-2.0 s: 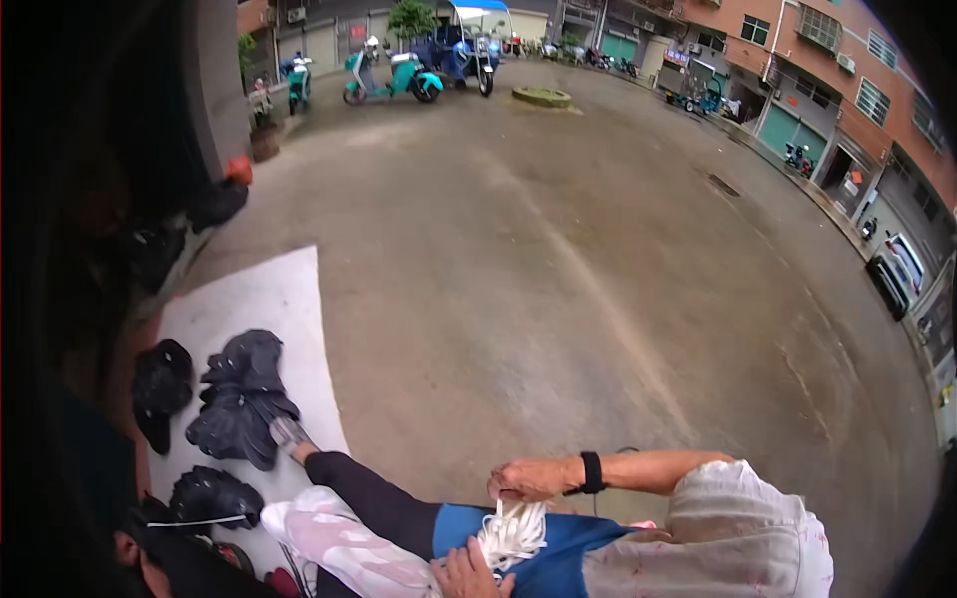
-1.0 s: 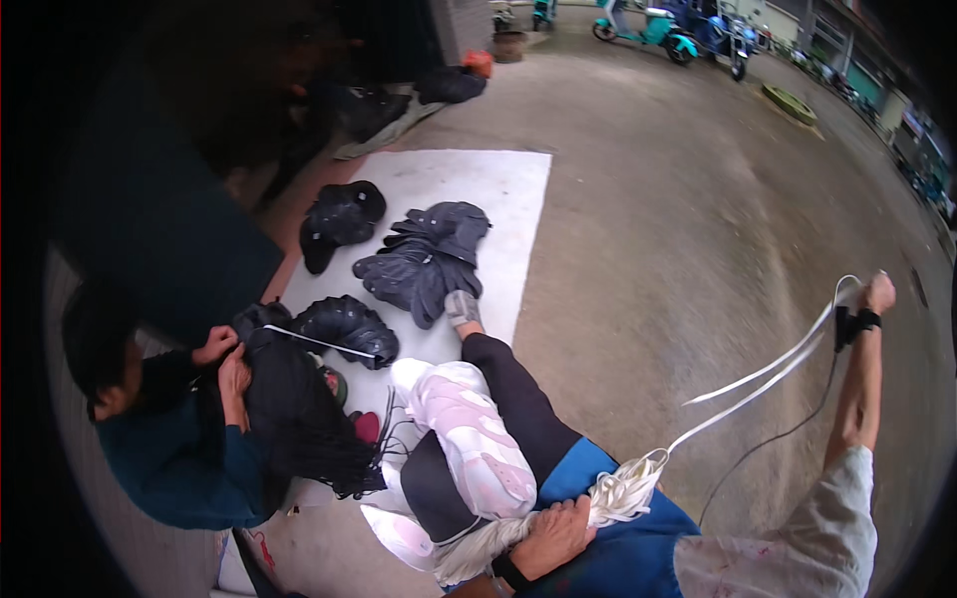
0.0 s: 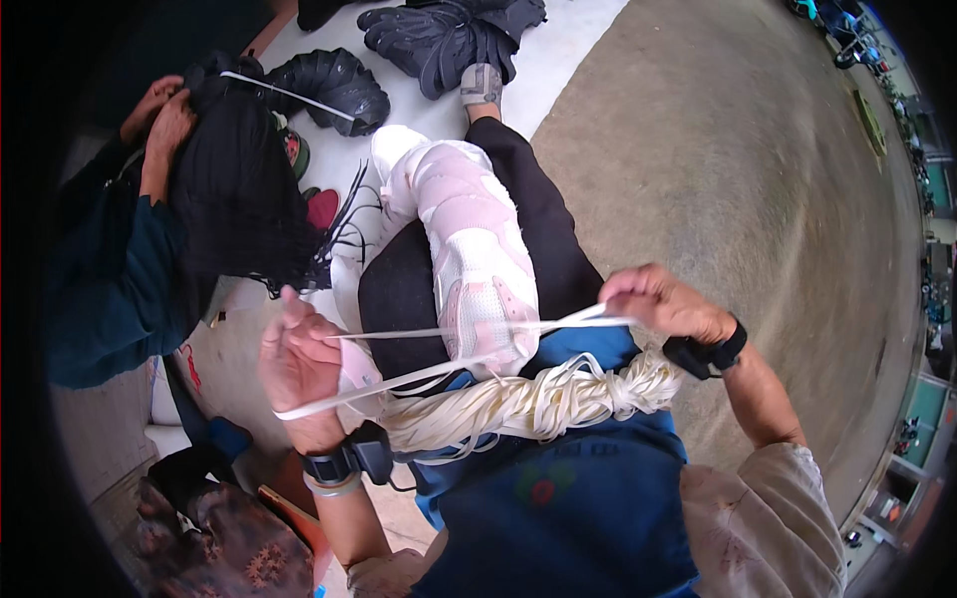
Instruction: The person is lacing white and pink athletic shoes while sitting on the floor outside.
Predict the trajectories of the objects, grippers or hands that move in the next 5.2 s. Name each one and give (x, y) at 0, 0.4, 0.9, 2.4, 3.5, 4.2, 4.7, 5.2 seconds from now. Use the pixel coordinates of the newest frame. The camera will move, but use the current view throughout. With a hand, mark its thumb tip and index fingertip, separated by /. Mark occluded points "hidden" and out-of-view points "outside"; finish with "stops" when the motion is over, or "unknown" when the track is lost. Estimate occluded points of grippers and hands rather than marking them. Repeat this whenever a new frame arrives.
white shoelace: (501, 341) (495, 318) (424, 326) (533, 335) (502, 347) (496, 346) (509, 344) (500, 351)
left hand: (277, 319)/(291, 294) (318, 311)/(333, 299) (413, 336)/(400, 335) (413, 325)/(414, 314) (469, 292)/(449, 264) (476, 283)/(472, 273) (479, 284)/(479, 271) (475, 290)/(478, 280)
right hand: (612, 307)/(606, 313) (626, 256)/(622, 255) (470, 370)/(450, 360) (606, 290)/(572, 274) (520, 285)/(519, 276) (513, 282)/(511, 268) (517, 277)/(513, 265) (512, 293)/(503, 279)

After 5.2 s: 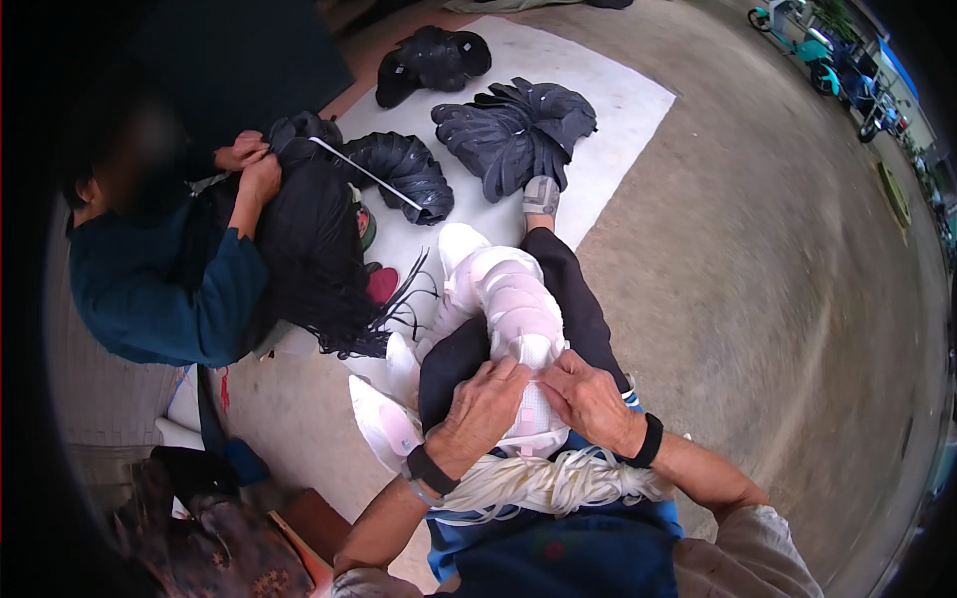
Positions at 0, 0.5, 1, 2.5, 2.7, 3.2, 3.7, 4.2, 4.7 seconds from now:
white shoelace: (531, 438) (530, 437) (531, 438) (539, 435) (542, 439) (535, 440) (509, 446) (507, 444) (588, 387)
left hand: (517, 386)/(521, 379) (520, 377)/(519, 372) (520, 380)/(518, 371) (523, 384)/(523, 376) (521, 386)/(519, 377) (527, 382)/(524, 370) (498, 383)/(502, 379) (475, 382)/(474, 360) (484, 391)/(493, 387)
right hand: (547, 393)/(541, 380) (560, 383)/(559, 374) (552, 386)/(553, 375) (551, 386)/(545, 377) (553, 385)/(546, 373) (556, 386)/(549, 375) (571, 381)/(569, 370) (527, 392)/(516, 373) (499, 471)/(489, 461)

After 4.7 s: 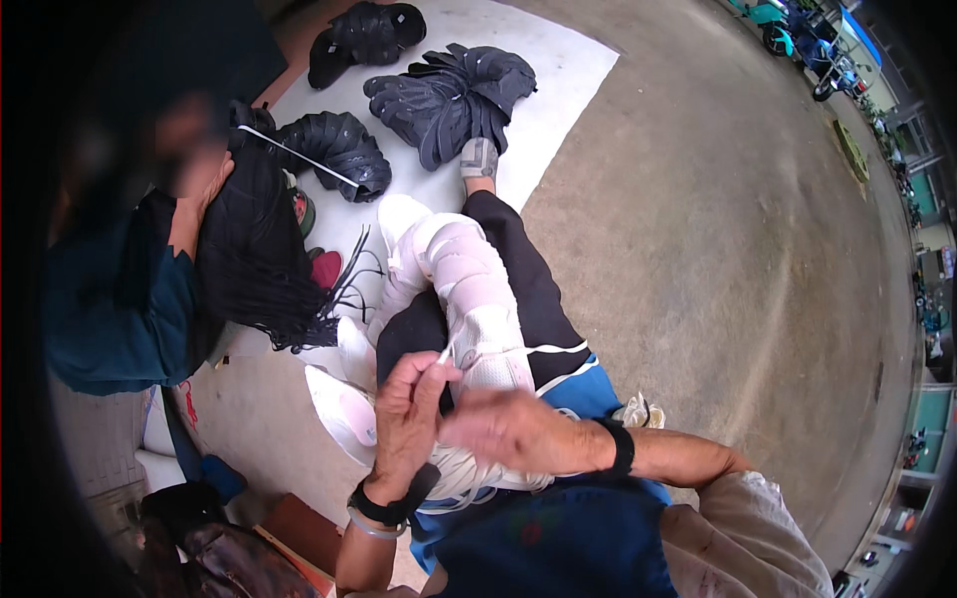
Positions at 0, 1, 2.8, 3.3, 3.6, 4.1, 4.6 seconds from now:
white shoelace: (546, 350) (477, 378) (472, 354) (469, 350) (470, 353) (506, 372) (399, 396)
white and pink shoe upper: (493, 374) (488, 373) (487, 355) (484, 353) (484, 356) (489, 336) (488, 369)
left hand: (435, 366)/(445, 360) (474, 400)/(477, 390) (480, 383)/(485, 384) (476, 383)/(481, 382) (476, 383)/(480, 386) (476, 410)/(479, 404) (132, 545)/(125, 536)
right hand: (463, 451)/(451, 442) (482, 368)/(468, 373) (483, 350)/(476, 360) (479, 347)/(474, 357) (480, 351)/(476, 362) (518, 367)/(503, 356) (520, 384)/(531, 364)

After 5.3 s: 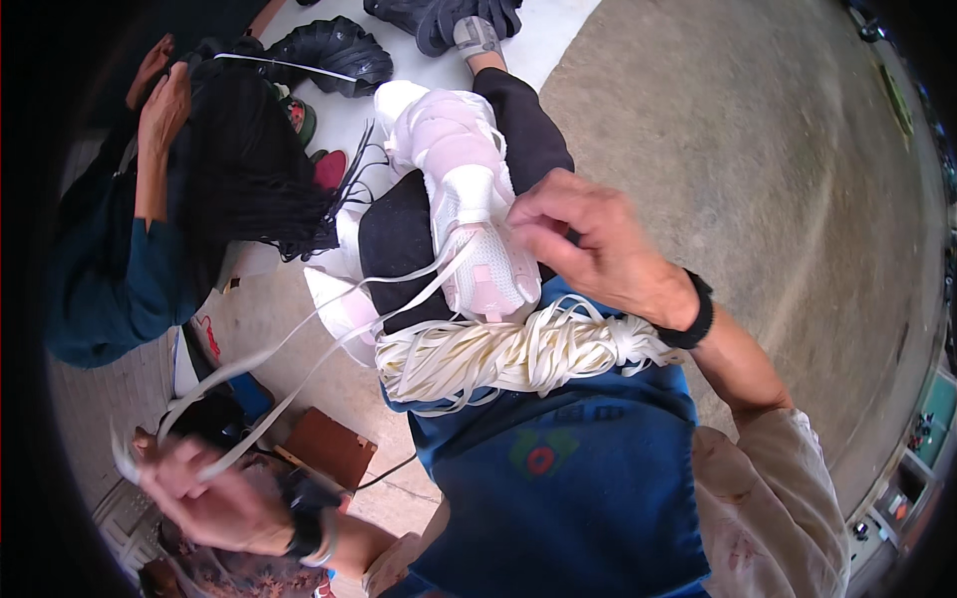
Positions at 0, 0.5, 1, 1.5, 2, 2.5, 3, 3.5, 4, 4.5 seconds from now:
white shoelace: (359, 306) (445, 288) (466, 255) (529, 214) (538, 208) (487, 222) (481, 224) (482, 222) (480, 221) (473, 221)
left hand: (150, 473)/(164, 472) (460, 314)/(479, 296) (494, 294)/(495, 278) (171, 450)/(161, 434) (143, 482)/(135, 466) (420, 242)/(425, 241) (424, 240)/(418, 235) (439, 273)/(442, 270) (435, 250)/(432, 237) (437, 225)/(438, 217)
right hand: (521, 244)/(519, 225) (476, 324)/(470, 266) (504, 259)/(490, 246) (950, 224)/(949, 246) (934, 209)/(931, 221) (529, 230)/(521, 211) (549, 228)/(532, 213) (539, 236)/(533, 228) (529, 219)/(527, 214) (517, 211)/(520, 218)

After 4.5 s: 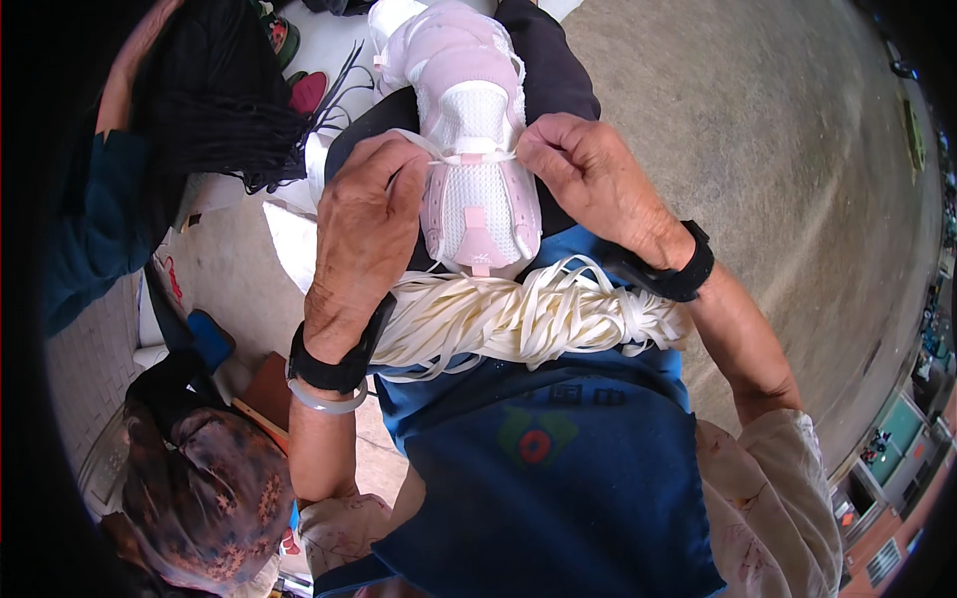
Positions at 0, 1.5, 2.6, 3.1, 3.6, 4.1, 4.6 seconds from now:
white shoelace: (467, 157) (495, 144) (466, 144) (451, 152) (447, 157) (486, 301) (526, 267)
white and pink shoe upper: (478, 182) (504, 185) (488, 185) (479, 188) (473, 183) (495, 190) (495, 190)
left hand: (422, 159)/(423, 149) (488, 180)/(440, 110) (448, 190)/(440, 133) (428, 183)/(436, 135) (425, 175)/(437, 143) (456, 214)/(452, 228) (571, 371)/(577, 365)
right hand: (524, 151)/(526, 159) (532, 182)/(541, 160) (519, 179)/(507, 158) (466, 193)/(476, 176) (458, 176)/(479, 166) (540, 503)/(553, 494) (570, 234)/(539, 273)

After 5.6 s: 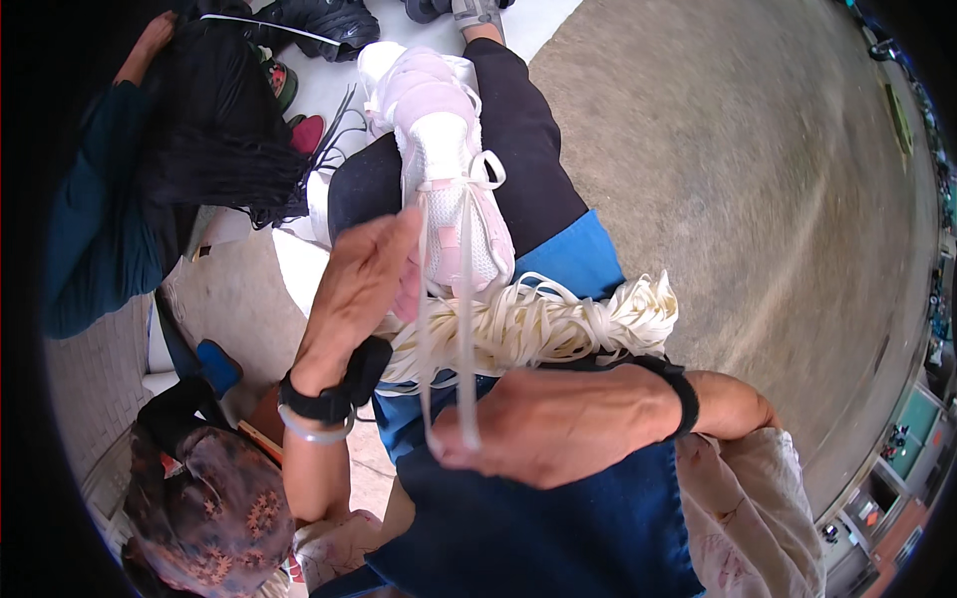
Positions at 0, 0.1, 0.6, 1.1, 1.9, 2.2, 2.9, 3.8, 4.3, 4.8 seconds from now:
white shoelace: (456, 299) (436, 320) (435, 277) (413, 261) (332, 178) (267, 181) (178, 221) (206, 284) (437, 369) (513, 267)
white and pink shoe upper: (455, 209) (455, 209) (455, 209) (448, 212) (447, 190) (449, 201) stops
bundle of white shoelaces: (516, 326) (516, 326) (516, 326) (516, 326) (516, 326) (516, 326) (516, 326) (500, 331) (479, 333) (479, 333)
left hand: (416, 217)/(417, 249) (435, 218)/(454, 250) (445, 284)/(459, 302) (404, 288)/(424, 314) (257, 227)/(272, 221) (159, 236)/(157, 232) (89, 286)/(81, 298) unknown
right hand: (471, 470)/(464, 457) (463, 510)/(455, 496) (514, 217)/(510, 197) (479, 185)/(472, 175) (480, 185)/(493, 173) (506, 187)/(513, 186) (463, 285)/(448, 272) (479, 372)/(471, 347) (495, 264)/(471, 273) (490, 269)/(466, 288)

